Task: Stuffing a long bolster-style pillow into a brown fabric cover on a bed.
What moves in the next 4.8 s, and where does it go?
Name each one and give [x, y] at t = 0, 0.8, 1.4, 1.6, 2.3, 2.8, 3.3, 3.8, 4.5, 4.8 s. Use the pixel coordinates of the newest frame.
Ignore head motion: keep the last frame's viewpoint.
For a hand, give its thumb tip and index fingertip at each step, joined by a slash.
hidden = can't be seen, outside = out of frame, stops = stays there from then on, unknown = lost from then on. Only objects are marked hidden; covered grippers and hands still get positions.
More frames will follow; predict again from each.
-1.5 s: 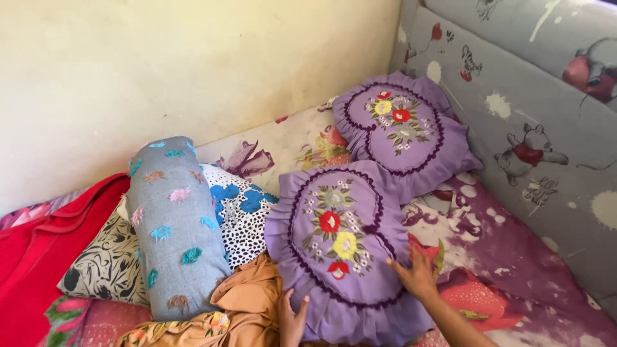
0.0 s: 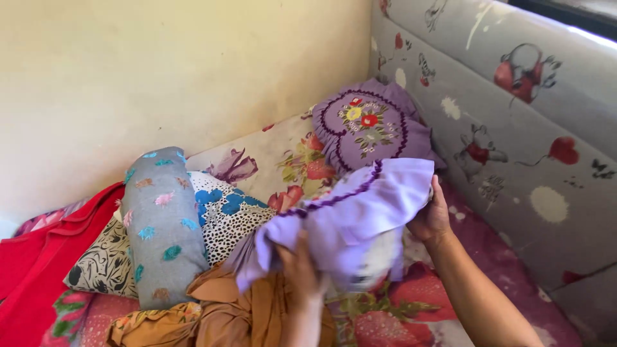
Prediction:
purple embroidered ruffled pillow: [337, 220] [386, 291] [343, 241] [341, 236] [359, 235] [354, 163] [358, 116] [372, 124] [365, 120] [366, 121]
left hand: [300, 232]/[281, 217] [330, 282]/[311, 284] [299, 271]/[294, 277] [300, 276]/[289, 280] [335, 282]/[342, 281] [325, 215]/[324, 207] [345, 158]/[324, 158] [353, 159]/[336, 159] [369, 122]/[357, 109] [370, 118]/[351, 106]
right hand: [433, 175]/[402, 170] [455, 296]/[447, 295] [415, 203]/[423, 198] [407, 255]/[414, 250] [411, 259]/[406, 234] [408, 162]/[401, 139] [408, 125]/[415, 119] [421, 135]/[429, 127] [372, 122]/[374, 104] [387, 117]/[398, 104]

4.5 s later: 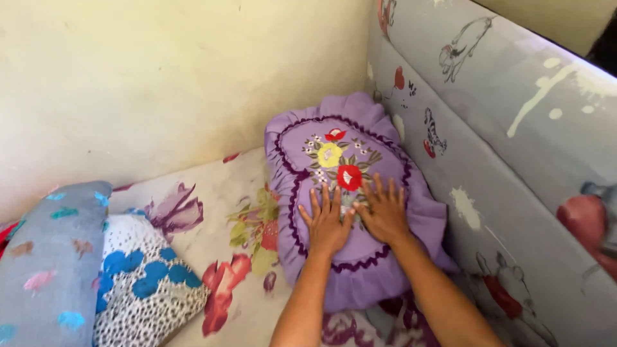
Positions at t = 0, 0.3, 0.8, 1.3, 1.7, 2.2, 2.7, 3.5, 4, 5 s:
left hand: [350, 209]/[336, 185] [353, 203]/[329, 177] [371, 189]/[351, 161] [356, 174]/[329, 157] [376, 231]/[339, 201] outside/[336, 342] outside outside outside outside
right hand: [355, 207]/[362, 180] [380, 199]/[402, 178] [401, 220]/[423, 208] [400, 221]/[423, 207] [405, 239]/[418, 218] outside/[420, 329] outside outside outside outside

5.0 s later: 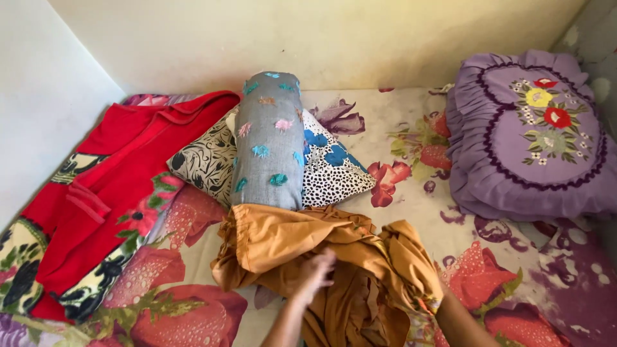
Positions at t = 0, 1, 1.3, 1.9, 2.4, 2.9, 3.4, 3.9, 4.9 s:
brown embroidered bolster cover: [323, 246] [369, 252] [363, 256] [371, 250] [375, 256] [374, 274] [386, 288] [390, 287] [372, 272]
left hand: [330, 255]/[334, 259] [354, 257]/[365, 240] [353, 248]/[366, 238] [350, 245]/[332, 234] [365, 238]/[359, 210] [368, 256]/[366, 243] [386, 261]/[380, 250] [374, 247]/[373, 239] [327, 210]/[331, 217]
right hand: [392, 249]/[390, 239] [391, 228]/[388, 209] [376, 255]/[379, 218] [399, 246]/[393, 239] [417, 258]/[418, 258] [419, 266]/[417, 251] [416, 248]/[409, 244] [393, 250]/[384, 239] [468, 209]/[459, 194]

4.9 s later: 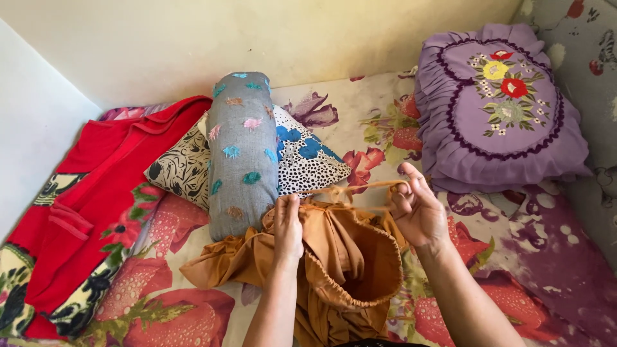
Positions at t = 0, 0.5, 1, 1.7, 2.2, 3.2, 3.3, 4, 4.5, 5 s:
brown embroidered bolster cover: [349, 253] [334, 238] [336, 242] [376, 119] [350, 197] [343, 192] [343, 195] [359, 220] [347, 219] [328, 215]
left hand: [293, 197]/[298, 203] [272, 184]/[279, 187] [297, 172]/[297, 172] [247, 135]/[242, 125] [279, 207]/[276, 198] [260, 180]/[260, 171] [255, 180]/[253, 171] [339, 209]/[339, 201] [302, 193]/[303, 191] [305, 201]/[307, 193]
right hand: [417, 180]/[408, 167] [414, 138]/[418, 108] [340, 201]/[341, 161] [447, 79]/[448, 83] [389, 171]/[388, 172] [402, 184]/[403, 170] [407, 179]/[406, 165] [375, 192]/[372, 177] [394, 196]/[387, 177] [347, 225]/[348, 182]

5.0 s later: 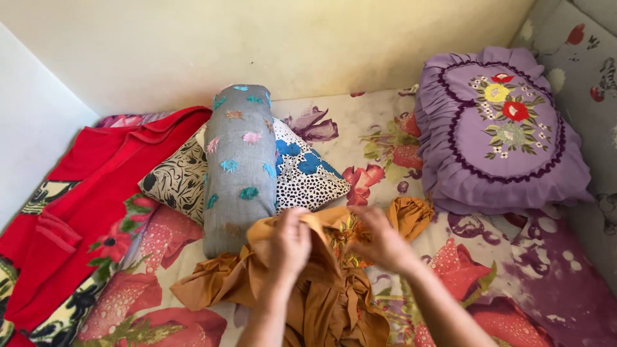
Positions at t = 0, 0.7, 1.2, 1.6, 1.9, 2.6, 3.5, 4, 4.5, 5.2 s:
brown embroidered bolster cover: [328, 236] [330, 235] [347, 250] [324, 250] [294, 272] [237, 272] [106, 218] [100, 224] [94, 220] [86, 218]
grey tufted bolster pillow: [240, 169] [240, 169] [240, 169] [240, 169] [240, 169] [240, 169] [240, 166] [254, 166] [345, 176] [284, 236]
left hand: [303, 221]/[306, 212] [276, 244]/[267, 235] [303, 251]/[299, 251] [256, 247]/[273, 242] [198, 284]/[212, 258] [103, 299]/[122, 282] [164, 262]/[153, 251] [151, 260]/[148, 254] [155, 243]/[144, 230] [141, 236]/[130, 232]
right hand: [347, 247]/[348, 202] [378, 207]/[375, 206] [405, 215]/[394, 213] [384, 235]/[368, 221] [360, 268]/[347, 264] [347, 212]/[349, 210] [248, 225]/[279, 213] [293, 179]/[302, 174] [386, 198]/[391, 189] [221, 307]/[222, 277]

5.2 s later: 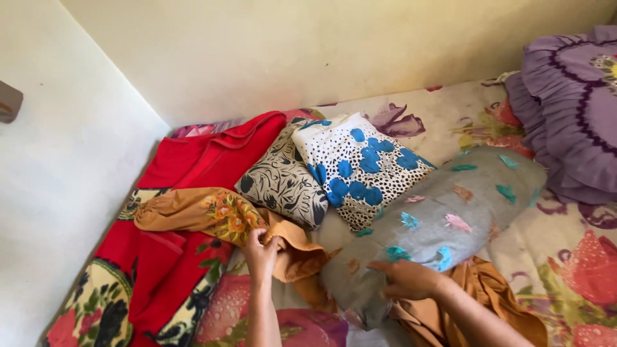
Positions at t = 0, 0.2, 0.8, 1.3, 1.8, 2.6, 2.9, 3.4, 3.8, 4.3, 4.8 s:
brown embroidered bolster cover: [229, 220] [223, 218] [227, 220] [235, 226] [252, 233] [259, 244] [257, 244] [263, 247] [264, 248] [256, 242] [283, 238]
grey tufted bolster pillow: [439, 227] [427, 223] [428, 223] [435, 245] [455, 234] [452, 226] [451, 230] [459, 231] [462, 242] [480, 261] [479, 255]
left hand: [278, 235]/[267, 232] [279, 233]/[269, 227] [294, 223]/[286, 228] [315, 235]/[309, 236] [337, 252]/[333, 248] [343, 268]/[328, 251] [336, 256]/[336, 256] [365, 244]/[345, 244] [351, 242]/[335, 238] [319, 238]/[313, 237] [394, 238]/[391, 233]
right hand: [388, 301]/[370, 272] [383, 301]/[358, 268] [373, 277]/[357, 254] [362, 308]/[357, 255] [369, 279]/[363, 240] [420, 285]/[381, 233] [405, 275]/[387, 242] [413, 254]/[399, 216] [420, 271]/[402, 237] [435, 294]/[416, 269] [427, 281]/[413, 253]

